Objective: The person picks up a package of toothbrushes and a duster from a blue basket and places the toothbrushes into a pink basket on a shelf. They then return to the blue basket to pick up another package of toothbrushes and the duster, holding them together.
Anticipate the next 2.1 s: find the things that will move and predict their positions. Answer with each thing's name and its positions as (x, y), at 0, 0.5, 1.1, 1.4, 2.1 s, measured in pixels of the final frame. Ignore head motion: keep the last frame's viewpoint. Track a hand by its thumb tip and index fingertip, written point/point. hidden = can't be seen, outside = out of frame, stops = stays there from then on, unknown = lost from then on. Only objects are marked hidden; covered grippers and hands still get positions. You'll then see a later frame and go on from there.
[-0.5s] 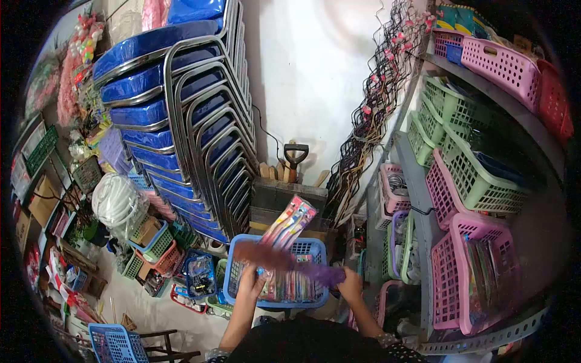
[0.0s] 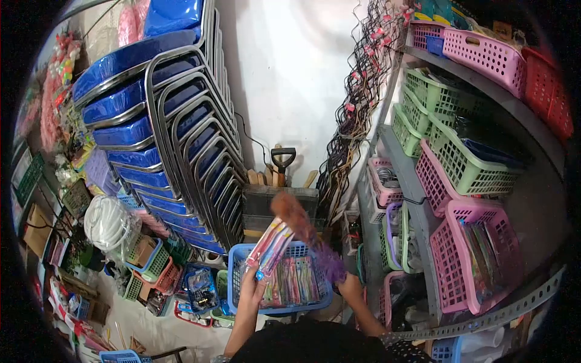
pink toothbrush packages: (273, 243) (251, 236) (232, 245) (233, 238) (215, 256)
brown and purple feather duster: (311, 238) (280, 248) (272, 251) (246, 274) (271, 281)
left hand: (257, 268)/(259, 262) (227, 260)/(234, 254) (210, 262)/(216, 256) (205, 263)/(212, 257) (190, 271)/(198, 267)
right hand: (337, 279)/(341, 276) (319, 280)/(323, 274) (301, 292)/(304, 285) (294, 291)/(297, 286) (307, 296)/(307, 290)

